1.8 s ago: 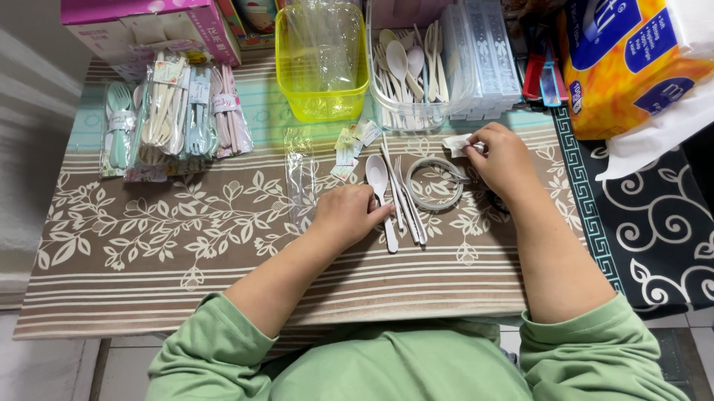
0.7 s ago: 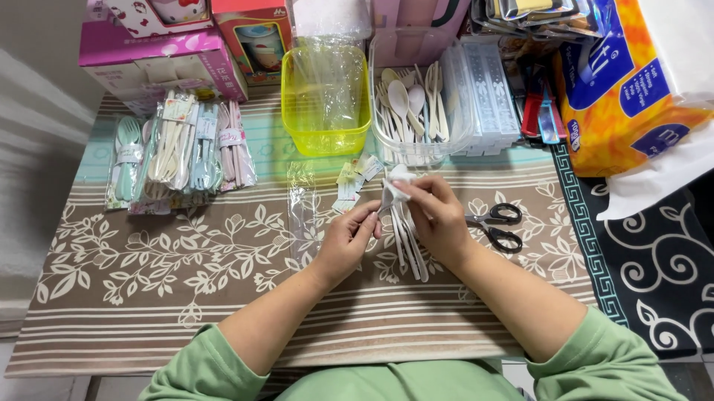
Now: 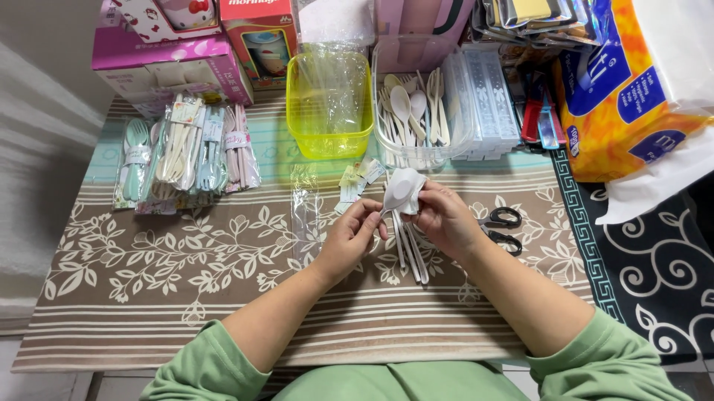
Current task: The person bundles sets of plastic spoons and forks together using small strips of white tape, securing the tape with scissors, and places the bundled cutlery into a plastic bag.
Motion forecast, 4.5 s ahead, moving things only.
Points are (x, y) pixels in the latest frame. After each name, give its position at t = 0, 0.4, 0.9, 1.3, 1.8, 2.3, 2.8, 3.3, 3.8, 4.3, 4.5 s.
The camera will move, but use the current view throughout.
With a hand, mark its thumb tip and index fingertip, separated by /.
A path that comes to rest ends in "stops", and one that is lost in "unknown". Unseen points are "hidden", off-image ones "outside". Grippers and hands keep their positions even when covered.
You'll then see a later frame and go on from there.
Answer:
pale plastic spoon: (390, 205) (405, 202) (401, 190) (350, 194) (376, 224) (372, 219) (380, 217) (410, 185) (358, 192) (376, 200) (402, 185)
folded white tissue: (404, 190) (434, 173) (387, 210) (385, 227) (373, 210) (375, 201) (411, 180) (391, 203) (410, 208) (442, 178) (442, 178)
left hand: (375, 215)/(387, 209) (386, 222)/(390, 234) (384, 213)/(381, 180) (350, 185)/(357, 197) (383, 227)/(384, 224) (380, 224)/(384, 216) (388, 224)/(390, 202) (389, 231)/(382, 197) (358, 187)/(365, 186) (372, 192)/(376, 201) (364, 190)/(350, 192)
right hand: (416, 190)/(403, 179) (441, 168)/(434, 164) (377, 209)/(383, 226) (388, 209)/(383, 243) (388, 215)/(373, 215) (394, 212)/(371, 205) (417, 184)/(406, 183) (385, 198)/(392, 207) (409, 194)/(416, 209) (394, 220)/(390, 204) (421, 199)/(420, 195)

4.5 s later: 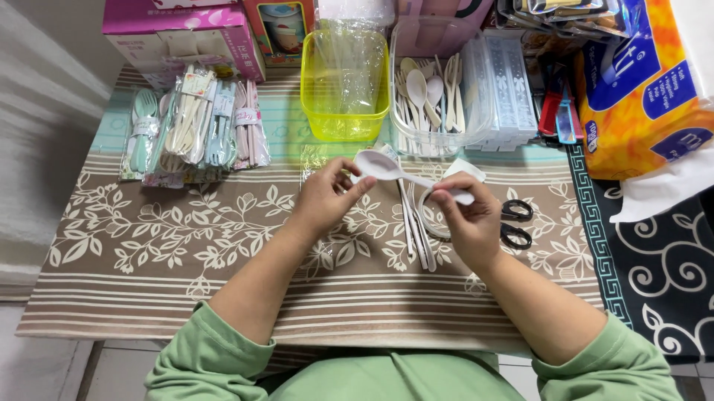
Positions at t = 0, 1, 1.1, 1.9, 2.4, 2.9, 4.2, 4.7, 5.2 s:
pale plastic spoon: (411, 178) (432, 180) (432, 182) (381, 192) (358, 192) (307, 204) stops
pale plastic fork: (422, 228) (422, 228) (422, 228) (422, 228) (422, 228) (422, 228) (422, 219) (420, 218) (420, 198)
folded white tissue: (464, 173) (464, 173) (464, 173) (464, 173) (464, 173) (464, 173) (463, 168) (453, 166) (421, 177)
narrow clear plastic bag: (311, 170) (310, 164) (313, 164) (332, 201) (330, 197) (320, 202) stops
left hand: (372, 181)/(357, 183) (363, 200)/(356, 168) (366, 200)/(360, 168) (382, 205)/(388, 181) (379, 199)/(383, 173) (381, 201)/(389, 183) (423, 246)/(407, 250) (414, 235)/(398, 241) (405, 221)/(401, 229)
right hand: (431, 194)/(431, 190) (470, 171)/(452, 183) (472, 172)/(454, 183) (431, 178)/(407, 175) (407, 188)/(405, 185) (398, 228)/(380, 204) (455, 176)/(459, 175) (445, 170)/(452, 170) (418, 188)/(415, 186)

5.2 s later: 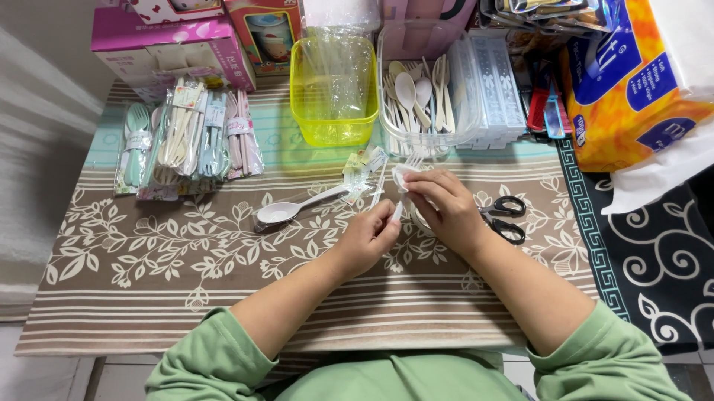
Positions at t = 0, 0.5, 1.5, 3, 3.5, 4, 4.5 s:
pale plastic fork: (403, 198) (414, 188) (366, 195) (404, 185) (375, 187) (373, 178) (441, 158)
folded white tissue: (405, 177) (430, 166) (383, 225) (422, 174) (408, 198) (446, 185) (446, 185)
left hand: (397, 222)/(394, 230) (401, 224)/(396, 232) (367, 183)/(381, 197) (397, 217)/(395, 216) (371, 182)/(374, 187) (360, 175)/(358, 172) (363, 191)/(352, 169)
right hand: (408, 188)/(404, 186) (450, 155)/(441, 158) (381, 216)/(394, 225) (414, 177)/(416, 191) (402, 189)/(411, 206) (422, 184)/(425, 157) (479, 149)/(468, 147)

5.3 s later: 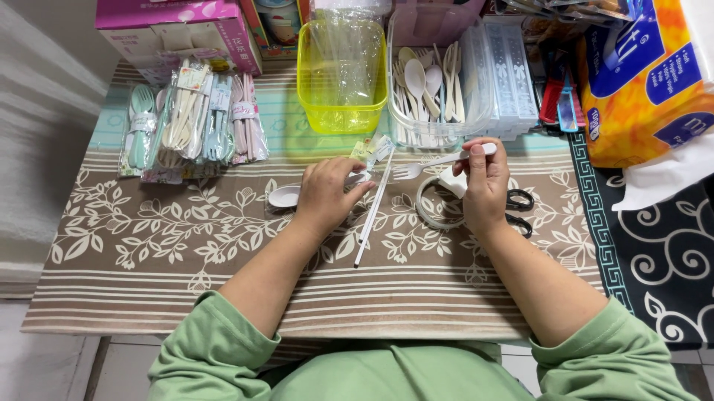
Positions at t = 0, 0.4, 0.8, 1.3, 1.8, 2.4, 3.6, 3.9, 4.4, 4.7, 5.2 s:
pale plastic spoon: (293, 195) (298, 196) (294, 197) (293, 195) (289, 196) (284, 196) (278, 209) stops
pale plastic fork: (444, 160) (415, 165) (373, 177) (356, 183) (294, 192) (287, 192) (287, 200) stops
pale plastic chopstick: (374, 205) (374, 205) (374, 205) (374, 205) (374, 205) (374, 205) (397, 164) (406, 149) (441, 160) (442, 148) (357, 160)
folded white tissue: (453, 179) (453, 179) (453, 179) (453, 179) (453, 179) (454, 172) (438, 161) (457, 149) (459, 149) (405, 186) (398, 212)
narrow clear plastic bag: (321, 188) (321, 190) (318, 192) (317, 191) (314, 192) (300, 191) (291, 203) stops
left hand: (373, 186)/(365, 168) (379, 194)/(378, 167) (375, 188)/(377, 165) (380, 191)/(383, 170) (379, 192)/(384, 171) (370, 189)/(365, 177) (365, 170)/(363, 167) (365, 166)/(364, 163) (390, 192)/(388, 187) (401, 209)/(388, 212) (363, 165)/(365, 159)
right hand: (481, 146)/(468, 149) (450, 151)/(441, 151) (416, 175)/(425, 155) (403, 183)/(408, 174) (400, 189)/(381, 180) (436, 166)/(445, 164) (438, 163)/(430, 150) (464, 141)/(457, 130) (469, 143)/(466, 143) (414, 178)/(412, 185) (400, 205)/(392, 216)

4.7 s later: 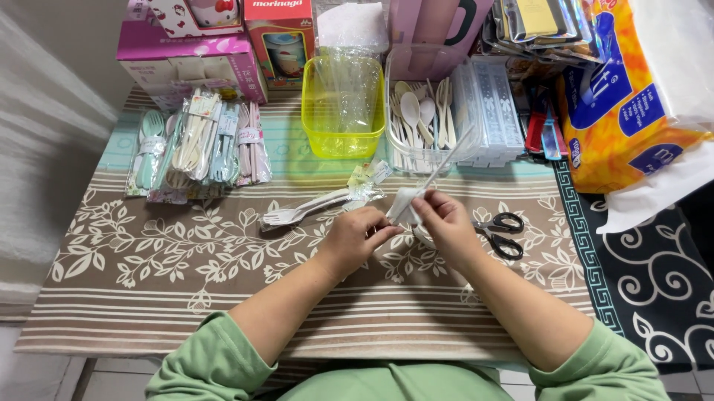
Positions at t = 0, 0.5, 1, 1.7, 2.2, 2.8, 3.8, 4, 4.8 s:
pale plastic spoon: (303, 211) (303, 211) (303, 211) (303, 211) (326, 202) (331, 206) (330, 219) stops
pale plastic fork: (308, 205) (308, 205) (308, 205) (308, 205) (327, 197) (334, 202) (334, 216) stops
pale plastic chopstick: (437, 170) (360, 180) (399, 183) (390, 184) (440, 178) (437, 178) (377, 203) (377, 202) (371, 199)
folded white tissue: (404, 205) (397, 230) (450, 176) (451, 190) (451, 190) (451, 190) hidden hidden hidden
narrow clear plastic bag: (318, 204) (318, 204) (318, 204) (318, 204) (334, 199) (339, 202) (343, 214) (341, 213) (336, 210)
left hand: (399, 227)/(388, 230) (364, 186)/(365, 181) (370, 190)/(363, 184) (350, 193)/(355, 187) (339, 212)/(321, 189) (344, 213)/(337, 199) (336, 207)/(340, 207) (337, 206)/(342, 204) (339, 204)/(345, 199)
right hand: (412, 198)/(410, 204) (398, 224)/(391, 234) (458, 168)/(445, 170) (425, 188)/(429, 172) (476, 171)/(461, 175) (487, 165)/(473, 170) (412, 196)/(415, 188) (412, 197)/(423, 189) (415, 188)/(425, 190)

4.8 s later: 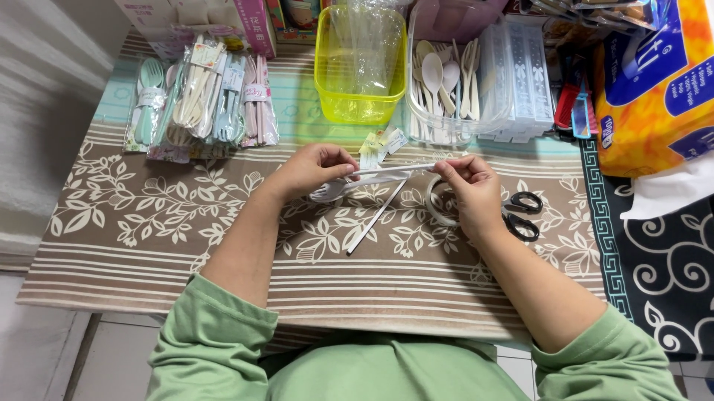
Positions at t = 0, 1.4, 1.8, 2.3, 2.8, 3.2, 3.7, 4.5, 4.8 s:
pale plastic spoon: (350, 185) (354, 178) (351, 174) (360, 168) stops
pale plastic fork: (354, 182) (357, 175) (355, 171) (363, 165) stops
pale plastic chopstick: (377, 215) (377, 215) (377, 215) (394, 202) (399, 159) (423, 170) (426, 172) (435, 170) (436, 173)
folded white tissue: hidden hidden hidden (466, 154) (441, 159) (423, 171) (408, 188) (492, 174) (504, 175)
narrow clear plastic bag: (364, 179) (367, 174) (369, 170) (376, 166) stops
left hand: (353, 173)/(359, 168) (331, 197)/(335, 167) (331, 189)/(334, 167) (374, 215)/(363, 214) (358, 164)/(353, 161) (404, 200)/(402, 193) (417, 196)/(417, 161) (392, 173)/(391, 169) (395, 178)/(393, 173)
right hand: (436, 161)/(445, 163) (432, 166)/(435, 158) (449, 160)/(446, 152) (468, 159)/(468, 156) (451, 164)/(446, 154) (432, 177)/(427, 165) (407, 197)/(407, 195) (499, 178)/(497, 171) (498, 178)/(510, 164)

